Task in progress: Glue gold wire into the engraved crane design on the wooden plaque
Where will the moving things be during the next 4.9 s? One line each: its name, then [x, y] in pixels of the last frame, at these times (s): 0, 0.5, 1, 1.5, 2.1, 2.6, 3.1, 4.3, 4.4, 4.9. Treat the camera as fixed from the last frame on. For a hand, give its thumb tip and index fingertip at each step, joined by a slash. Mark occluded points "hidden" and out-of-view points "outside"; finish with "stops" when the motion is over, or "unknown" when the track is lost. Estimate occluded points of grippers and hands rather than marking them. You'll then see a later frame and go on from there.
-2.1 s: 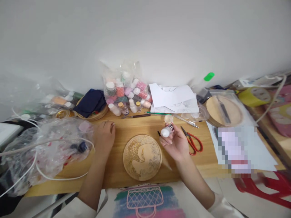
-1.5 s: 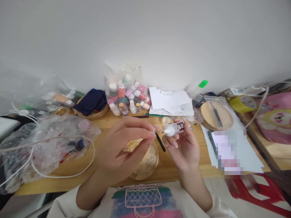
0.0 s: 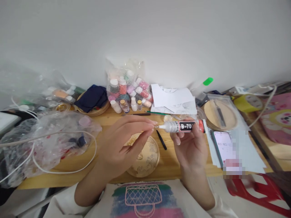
B-7000 glue tube: [183, 127] [180, 125] [179, 124] [155, 127] [137, 118] stops
small white glue cap: [152, 127] [148, 125] [147, 124] hidden hidden [117, 120] stops
black tweezers: [161, 139] [161, 139] [161, 139] [161, 139] [161, 139] hidden hidden [155, 138] [155, 139] [136, 161]
left hand: [149, 131]/[157, 128] [145, 128]/[154, 124] [145, 127]/[152, 122] [148, 128]/[149, 127] [131, 120]/[133, 117] [123, 130]/[117, 118] [124, 132]/[117, 119] [128, 139]/[131, 137] [129, 138]/[131, 137] [125, 132]/[127, 131]
right hand: [193, 121]/[186, 121] [191, 119]/[182, 120] [189, 120]/[181, 119] [158, 124]/[152, 125] [163, 126]/[161, 125] [142, 131]/[143, 119] [139, 130]/[143, 117] [162, 137]/[158, 132] [161, 138]/[157, 131] [158, 138]/[150, 134]

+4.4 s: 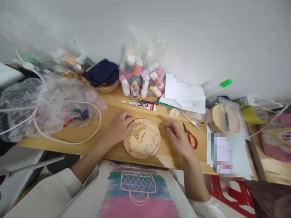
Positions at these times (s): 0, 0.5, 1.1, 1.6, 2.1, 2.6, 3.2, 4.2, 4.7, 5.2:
black tweezers: [165, 126] [141, 144] [95, 63] [179, 181] [170, 147] [142, 108] [138, 107] [152, 113] [153, 122] [150, 112]
left hand: [133, 122]/[135, 122] [130, 116]/[132, 116] [126, 119]/[130, 120] [138, 123]/[138, 123] [173, 175]/[177, 156] [172, 167]/[177, 154] [171, 163]/[178, 154] [172, 165]/[174, 166] unknown
right hand: [166, 129]/[163, 121] [168, 126]/[159, 121] [143, 102]/[143, 98] [167, 141]/[170, 136] [163, 128]/[165, 124] [142, 122]/[141, 120] [141, 121]/[139, 119] [152, 125]/[150, 122] [151, 131]/[151, 130] [151, 124]/[150, 122]

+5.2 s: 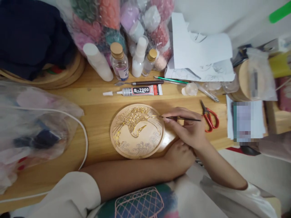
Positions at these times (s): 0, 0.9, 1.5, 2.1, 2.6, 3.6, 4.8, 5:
black tweezers: [181, 119] [174, 118] [174, 118] [174, 118] [174, 118] [184, 115] [176, 118] [176, 118]

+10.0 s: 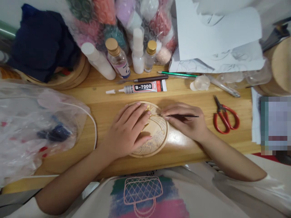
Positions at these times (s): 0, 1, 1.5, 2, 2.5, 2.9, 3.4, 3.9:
black tweezers: [179, 116] [190, 111] [192, 105] [190, 125] [192, 109] stops
right hand: [165, 118]/[161, 117] [171, 113]/[170, 113] [172, 106]/[170, 103] [192, 116]/[181, 111] [172, 132]/[171, 117] [163, 134]/[162, 119] [160, 134]/[159, 115] [159, 134]/[159, 116]

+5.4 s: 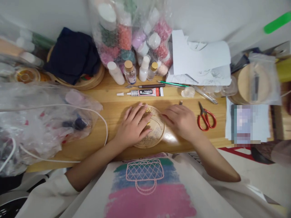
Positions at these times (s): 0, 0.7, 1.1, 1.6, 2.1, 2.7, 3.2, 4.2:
black tweezers: [181, 104] [202, 119] [187, 121] [181, 113] [178, 116] [174, 116] stops
right hand: [164, 113]/[164, 116] [202, 114]/[189, 111] [177, 122]/[175, 114] [170, 115]/[168, 112] [166, 119]/[165, 115] [164, 118]/[162, 115] [162, 118]/[160, 117] [162, 118]/[160, 117]

